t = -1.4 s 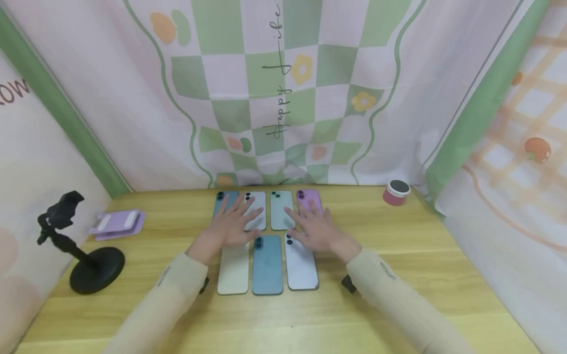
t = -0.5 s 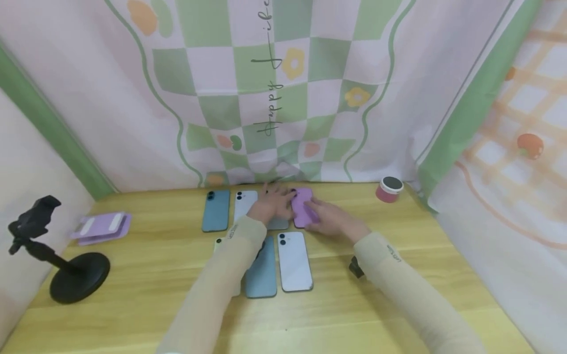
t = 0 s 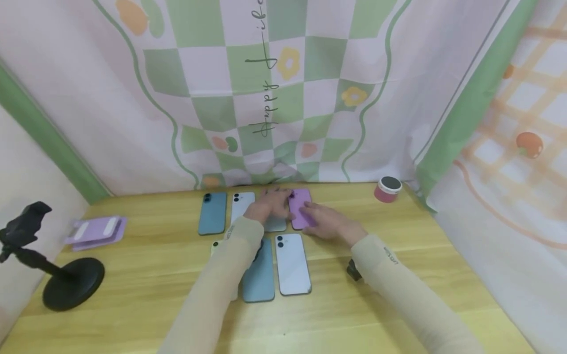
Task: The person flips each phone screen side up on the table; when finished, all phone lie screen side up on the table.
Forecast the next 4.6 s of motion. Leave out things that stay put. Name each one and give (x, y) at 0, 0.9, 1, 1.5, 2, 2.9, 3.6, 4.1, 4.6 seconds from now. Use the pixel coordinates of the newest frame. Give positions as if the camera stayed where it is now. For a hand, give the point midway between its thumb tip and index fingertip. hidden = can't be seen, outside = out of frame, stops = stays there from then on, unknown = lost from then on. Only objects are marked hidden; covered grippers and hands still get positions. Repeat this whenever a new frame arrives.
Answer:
left hand: (305, 202) (307, 189) (306, 188) (304, 194) (306, 188) (318, 191) unknown
right hand: (313, 219) (314, 214) (314, 214) (316, 216) (320, 202) (332, 210) (333, 212) (332, 208) (290, 213)

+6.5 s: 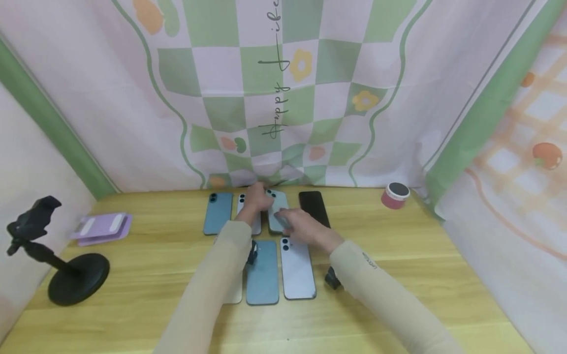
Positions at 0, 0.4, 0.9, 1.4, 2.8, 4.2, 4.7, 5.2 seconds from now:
left hand: (281, 194) (286, 186) (298, 188) (294, 191) (286, 205) (257, 203) (252, 192) (251, 195)
right hand: (291, 223) (298, 211) (303, 209) (306, 213) (289, 211) (259, 228) stops

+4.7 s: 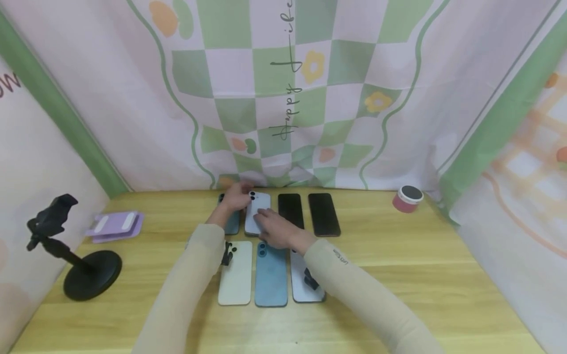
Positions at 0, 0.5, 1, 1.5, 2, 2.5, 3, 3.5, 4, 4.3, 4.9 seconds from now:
left hand: (262, 193) (261, 196) (258, 192) (263, 191) (272, 190) (272, 196) (271, 208) (270, 209) (264, 207) (244, 201) (235, 203)
right hand: (268, 225) (268, 226) (268, 223) (272, 212) (273, 211) (281, 215) (279, 217) (273, 217) (268, 215) (251, 219) (234, 225)

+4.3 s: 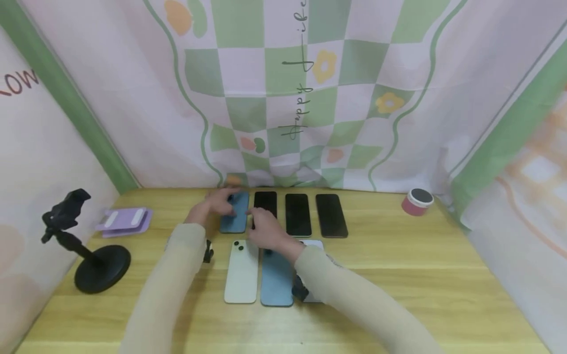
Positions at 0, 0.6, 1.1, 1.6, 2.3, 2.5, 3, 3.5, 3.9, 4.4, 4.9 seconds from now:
left hand: (251, 200) (242, 201) (241, 199) (242, 192) (238, 195) (236, 194) (240, 191) (256, 189) (258, 191) (249, 205) (244, 207)
right hand: (258, 218) (241, 223) (244, 225) (243, 222) (243, 223) (244, 218) (250, 213) (251, 212) (255, 213) (262, 212) (248, 213)

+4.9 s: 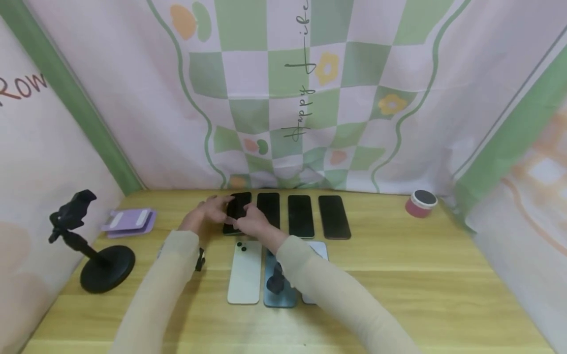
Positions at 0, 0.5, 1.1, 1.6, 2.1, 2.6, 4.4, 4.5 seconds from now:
left hand: (247, 208) (246, 208) (289, 221) (321, 250) (321, 253) (324, 254) (319, 244) (318, 243)
right hand: (251, 215) (250, 214) (297, 223) (323, 282) stops

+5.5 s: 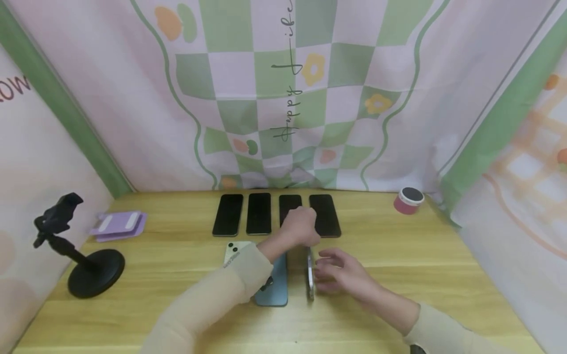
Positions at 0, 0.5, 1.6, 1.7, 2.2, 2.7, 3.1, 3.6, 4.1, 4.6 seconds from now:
left hand: (322, 234) (340, 236) (327, 266) (327, 266) (326, 268) (307, 260) (289, 261) (282, 261) (280, 261) (283, 252)
right hand: (330, 261) (336, 262) (341, 267) (340, 267) (337, 270) (315, 266) (287, 286) (282, 291) stops

